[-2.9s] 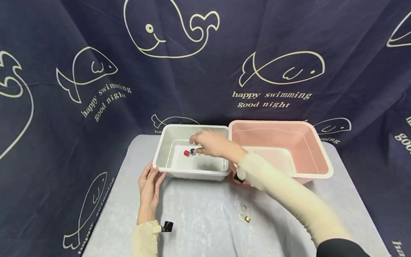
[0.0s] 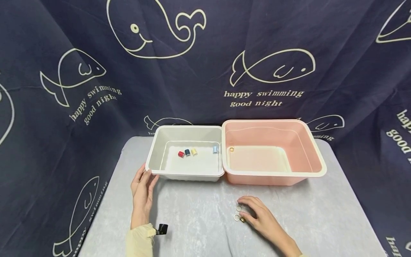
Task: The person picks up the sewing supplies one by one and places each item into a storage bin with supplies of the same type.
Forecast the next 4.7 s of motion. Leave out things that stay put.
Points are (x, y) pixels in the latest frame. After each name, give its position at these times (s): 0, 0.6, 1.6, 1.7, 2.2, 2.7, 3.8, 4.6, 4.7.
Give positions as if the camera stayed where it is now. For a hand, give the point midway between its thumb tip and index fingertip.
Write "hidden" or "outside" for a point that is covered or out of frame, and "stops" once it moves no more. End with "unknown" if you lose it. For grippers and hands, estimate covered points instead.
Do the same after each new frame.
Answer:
silver metal thimble ring: (238, 208) (238, 208) (238, 208) (239, 209) (240, 207) (242, 201) (245, 189) (245, 176) (246, 175)
right hand: (243, 209) (245, 210) (243, 210) (242, 210) (243, 208) (244, 203) (248, 191) (249, 179) (249, 177)

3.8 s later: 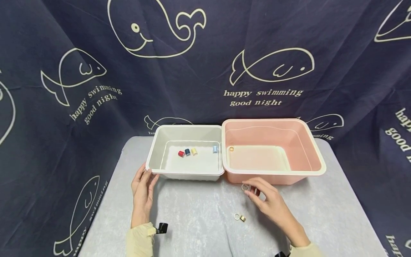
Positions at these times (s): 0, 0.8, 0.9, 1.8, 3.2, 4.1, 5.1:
silver metal thimble ring: (245, 187) (245, 175) (246, 173) (249, 152) (242, 136) (239, 149) (239, 152)
right hand: (248, 190) (249, 177) (249, 176) (253, 153) (249, 143) (244, 155) (244, 144)

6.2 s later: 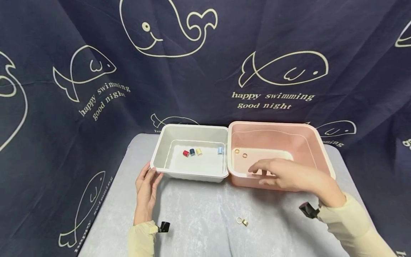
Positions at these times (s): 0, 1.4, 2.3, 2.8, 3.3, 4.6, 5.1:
wide gold thimble ring: (245, 223) (245, 223) (245, 223) (246, 222) (246, 222) (252, 211) (255, 197)
right hand: (258, 179) (254, 213) (249, 225) (247, 224) (248, 225) (255, 214) (258, 200)

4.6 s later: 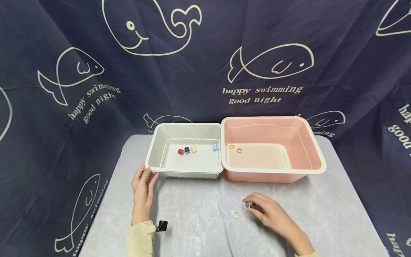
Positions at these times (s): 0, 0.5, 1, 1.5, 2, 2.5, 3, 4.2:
wide gold thimble ring: (247, 205) (248, 191) (251, 171) (255, 142) (251, 132) (251, 132) (249, 134) (245, 147)
right hand: (249, 208) (251, 193) (254, 172) (258, 144) (256, 133) (261, 137) (253, 139) (249, 152)

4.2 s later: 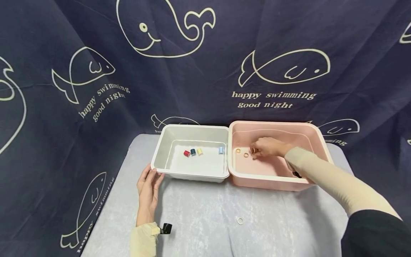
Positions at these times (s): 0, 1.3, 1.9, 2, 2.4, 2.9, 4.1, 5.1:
right hand: (257, 157) (261, 147) (266, 148) (267, 149) (271, 156) (264, 172) (243, 210) (242, 220)

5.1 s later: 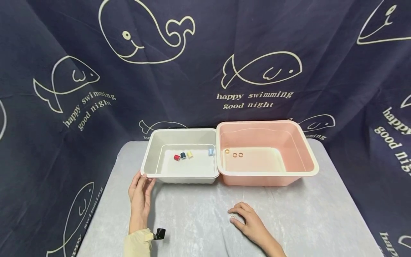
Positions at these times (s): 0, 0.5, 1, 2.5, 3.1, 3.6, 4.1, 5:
pale gold thimble ring: (232, 218) (231, 217) (231, 219) (237, 199) (250, 166) (253, 147) (255, 133) hidden
right hand: (233, 218) (232, 217) (233, 219) (240, 200) (255, 167) (258, 148) (261, 134) unknown

